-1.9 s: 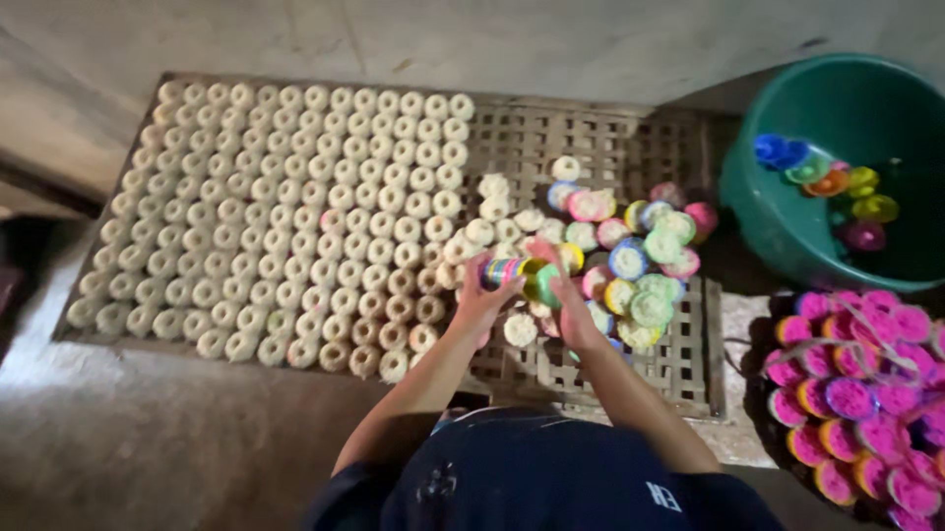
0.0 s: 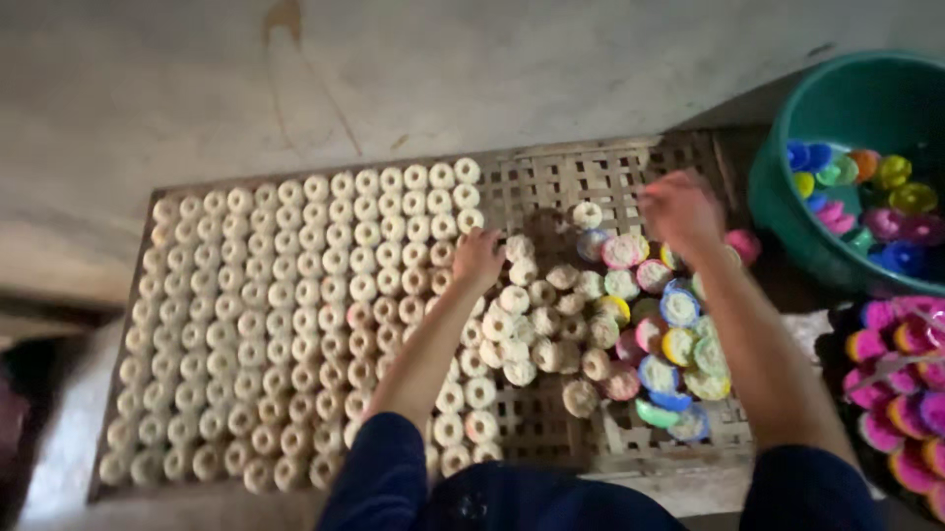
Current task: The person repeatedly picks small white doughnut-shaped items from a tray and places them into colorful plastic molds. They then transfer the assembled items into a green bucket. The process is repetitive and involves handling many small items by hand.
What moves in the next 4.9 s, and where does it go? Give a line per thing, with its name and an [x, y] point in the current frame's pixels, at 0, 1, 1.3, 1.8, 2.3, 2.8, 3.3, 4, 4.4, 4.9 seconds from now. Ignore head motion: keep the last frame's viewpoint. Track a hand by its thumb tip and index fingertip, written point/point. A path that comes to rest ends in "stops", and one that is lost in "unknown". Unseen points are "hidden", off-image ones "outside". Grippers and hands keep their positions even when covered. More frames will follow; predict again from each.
white dough ring: hidden hidden hidden hidden [512, 206] [499, 184] stops
white dough ring: hidden hidden hidden hidden [566, 223] [534, 187] [524, 183] stops
white dough ring: hidden hidden hidden hidden hidden hidden hidden [511, 262] [504, 199] [500, 196]
white dough ring: hidden hidden hidden hidden hidden hidden hidden [541, 240] [530, 202] [530, 208]
left hand: [504, 250]/[500, 239] [494, 141]/[492, 130] [486, 128]/[485, 124] [484, 166]/[491, 158] [508, 195]/[499, 181] [494, 161]/[481, 151] [497, 157]/[483, 149] [510, 252]/[503, 234] [500, 186]/[493, 177] [496, 179]/[485, 175]
right hand: [657, 202]/[655, 191] [532, 144]/[546, 135] [525, 132]/[536, 127] [525, 174]/[527, 169] [552, 210]/[562, 196] [533, 169]/[541, 161] [523, 159]/[535, 153] [540, 232]/[544, 216] [531, 185]/[542, 180] [502, 210]/[512, 214]

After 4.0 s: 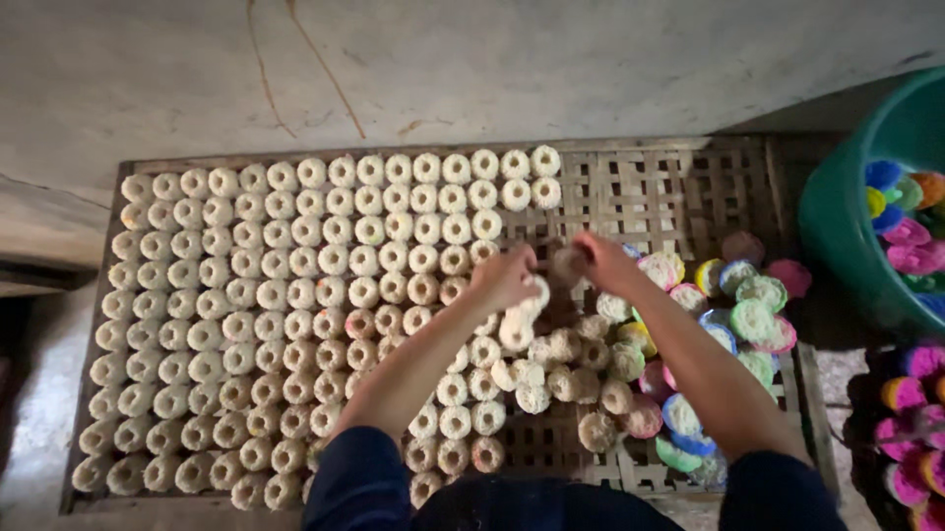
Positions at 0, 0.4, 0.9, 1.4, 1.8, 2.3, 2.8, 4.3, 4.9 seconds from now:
white dough ring: [534, 291] [527, 221] [523, 217] [529, 230] stops
white dough ring: [567, 264] [555, 219] [559, 227] stops
white dough ring: hidden hidden hidden hidden [540, 317] [529, 277] [529, 265] stops
white dough ring: hidden hidden hidden hidden hidden hidden hidden [588, 363] [539, 296]
left hand: [536, 292]/[528, 270] [525, 217]/[517, 207] [521, 207]/[508, 202] [517, 247]/[518, 225] [539, 325]/[532, 296] [533, 290]/[532, 261] [529, 266]/[519, 257] [585, 377]/[585, 347] [538, 298]/[535, 289]
right hand: [568, 267]/[573, 247] [559, 210]/[571, 204] [526, 243]/[537, 246] [552, 276]/[560, 267] [564, 290]/[571, 274] [573, 273]/[576, 267] [568, 264]/[576, 257] [589, 295]/[590, 281] [574, 296]/[585, 285]

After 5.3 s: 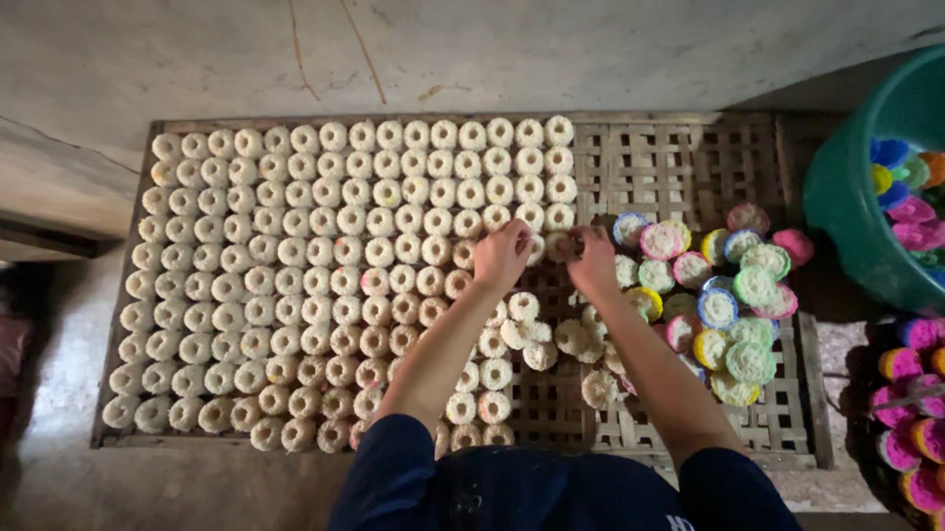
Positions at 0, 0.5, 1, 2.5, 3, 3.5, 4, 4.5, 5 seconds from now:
white dough ring: hidden [522, 306] [534, 274] [518, 275] stops
white dough ring: hidden [591, 317] [563, 282] [551, 272] stops
white dough ring: hidden hidden hidden [547, 319] [533, 344] [519, 413] [517, 397] hidden hidden
light green plastic mold: hidden hidden hidden [685, 303] [593, 331] [834, 265] hidden hidden hidden
left hand: [531, 240]/[526, 234] [521, 299]/[528, 288] [529, 278]/[518, 269] [544, 313]/[547, 305] [524, 338]/[524, 337] [507, 415]/[509, 409] [514, 401]/[508, 383] [518, 427]/[520, 409] [523, 424]/[517, 401]
right hand: [564, 241]/[571, 231] [594, 312]/[595, 298] [565, 275]/[576, 269] [684, 311]/[698, 278] [618, 332]/[602, 296] [846, 245]/[847, 220] [516, 335]/[506, 322] [518, 302]/[521, 292] [518, 350]/[523, 328]

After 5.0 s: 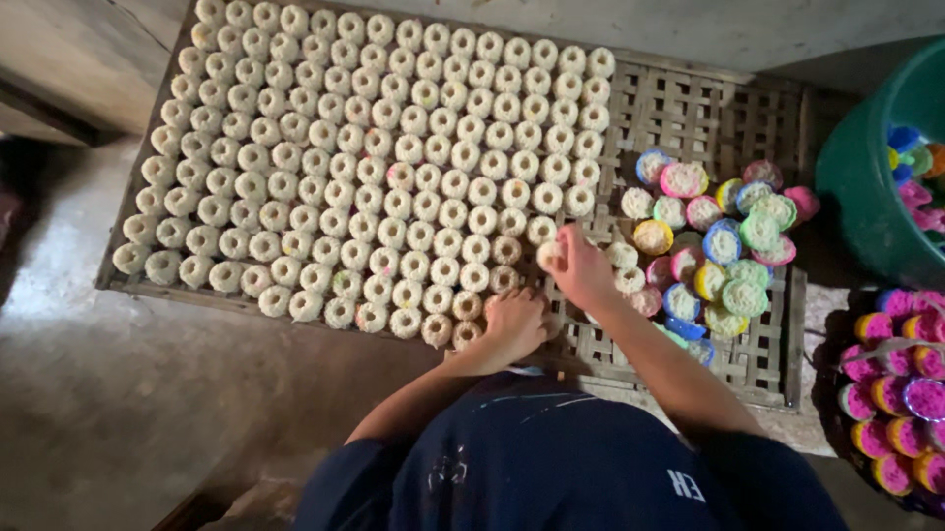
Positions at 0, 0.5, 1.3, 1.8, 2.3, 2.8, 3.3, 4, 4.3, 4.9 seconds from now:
white dough ring: hidden hidden [600, 241] [615, 243] [594, 222] [615, 218] stops
white dough ring: hidden hidden hidden hidden [583, 266] [582, 268] [589, 257] [604, 243] stops
left hand: [543, 330]/[539, 311] [543, 306]/[537, 288] [553, 218]/[538, 203] [583, 269]/[582, 236] [572, 258]/[569, 247] [550, 241]/[545, 233] [550, 250]/[544, 239] [545, 278]/[540, 267] [546, 274]/[541, 266] [521, 263]/[519, 255]
right hand: [548, 260]/[557, 238] [560, 252]/[569, 239] [591, 226]/[591, 222] [610, 235]/[606, 228] [583, 218]/[593, 212] [588, 265]/[585, 252] [581, 251]/[593, 246] [599, 270]/[604, 259] [577, 274]/[586, 265] [603, 296]/[615, 276]

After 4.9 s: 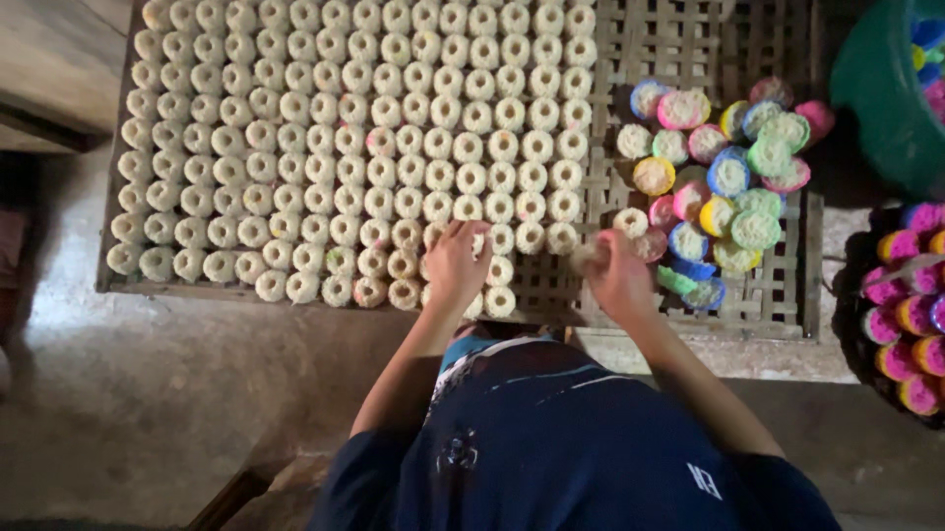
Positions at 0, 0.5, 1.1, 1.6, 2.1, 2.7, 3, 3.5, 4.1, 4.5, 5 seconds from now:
white dough ring: [631, 224] [631, 224] [594, 247] [525, 301] hidden hidden hidden hidden hidden hidden hidden
pink plastic mold: [648, 243] [648, 243] [648, 243] [648, 243] [564, 272] [545, 264] [537, 253] [508, 239] [523, 241] [543, 250] [533, 245]
white dough ring: hidden hidden hidden [591, 251] [583, 255] [571, 262] [567, 247] [560, 268] [557, 276] stops
yellow plastic mold: [654, 176] [654, 176] [654, 176] [654, 176] [654, 176] [654, 176] [654, 176] [654, 176] [619, 192] [568, 254] [560, 250]
white dough ring: hidden hidden hidden hidden hidden [647, 180] [647, 180] [647, 180] [619, 195] [602, 217] [581, 243]
left hand: [490, 240]/[487, 231] [499, 268]/[498, 257] [514, 282]/[515, 275] [511, 306]/[513, 296] [536, 268]/[553, 259] [538, 245]/[560, 239] [538, 241]/[545, 231] [515, 232]/[517, 218] [529, 227]/[537, 217] [551, 248]/[562, 230] [550, 242]/[551, 225]
right hand: [581, 265]/[592, 243] [532, 262]/[536, 247] [597, 251]/[603, 233] [529, 298]/[536, 284] [556, 285]/[573, 243] [577, 266]/[582, 252] [579, 256]/[579, 241] [557, 267]/[570, 263] [599, 210]/[608, 173] [565, 268]/[565, 237] [597, 243]/[591, 233]

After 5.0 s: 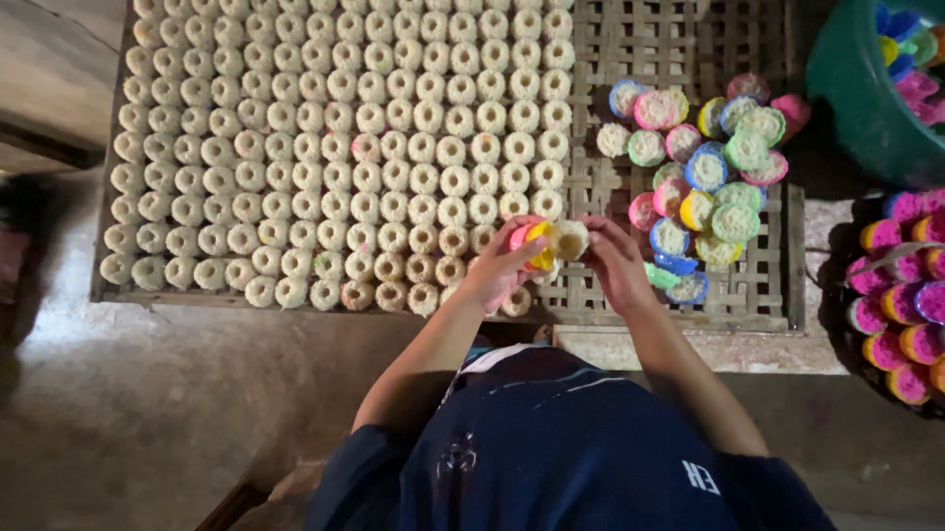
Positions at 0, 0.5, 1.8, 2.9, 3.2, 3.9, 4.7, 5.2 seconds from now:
woven bamboo tray: [452, 145] [452, 145] [452, 145] [407, 206] [396, 189] [399, 173] stops
pink plastic mold: [521, 242] [500, 235] [888, 97] hidden hidden hidden hidden hidden
yellow plastic mold: [542, 246] [516, 235] [881, 125] hidden hidden hidden hidden hidden
white dough ring: [570, 239] [548, 293] [497, 326] [497, 326] [497, 326] hidden hidden hidden
pink plastic mold: [790, 114] [790, 114] [790, 114] [790, 114] [790, 114] [736, 135] outside hidden
pink mold filled with dough: [747, 90] [747, 90] [747, 90] [747, 90] [747, 90] [747, 90] [741, 68] [763, 88]
left hand: [539, 238]/[540, 222] [513, 231]/[511, 216] [581, 325]/[579, 287] [518, 361]/[535, 339] [520, 357]/[530, 339] [621, 176]/[612, 152] [652, 138]/[668, 94] [675, 146]/[677, 111]
right hand: [588, 238]/[582, 227] [550, 292]/[564, 279] [935, 82]/[905, 82] [733, 293]/[753, 263] [724, 289]/[744, 264] [654, 175]/[658, 156] [739, 130]/[788, 80] [699, 129]/[690, 125]

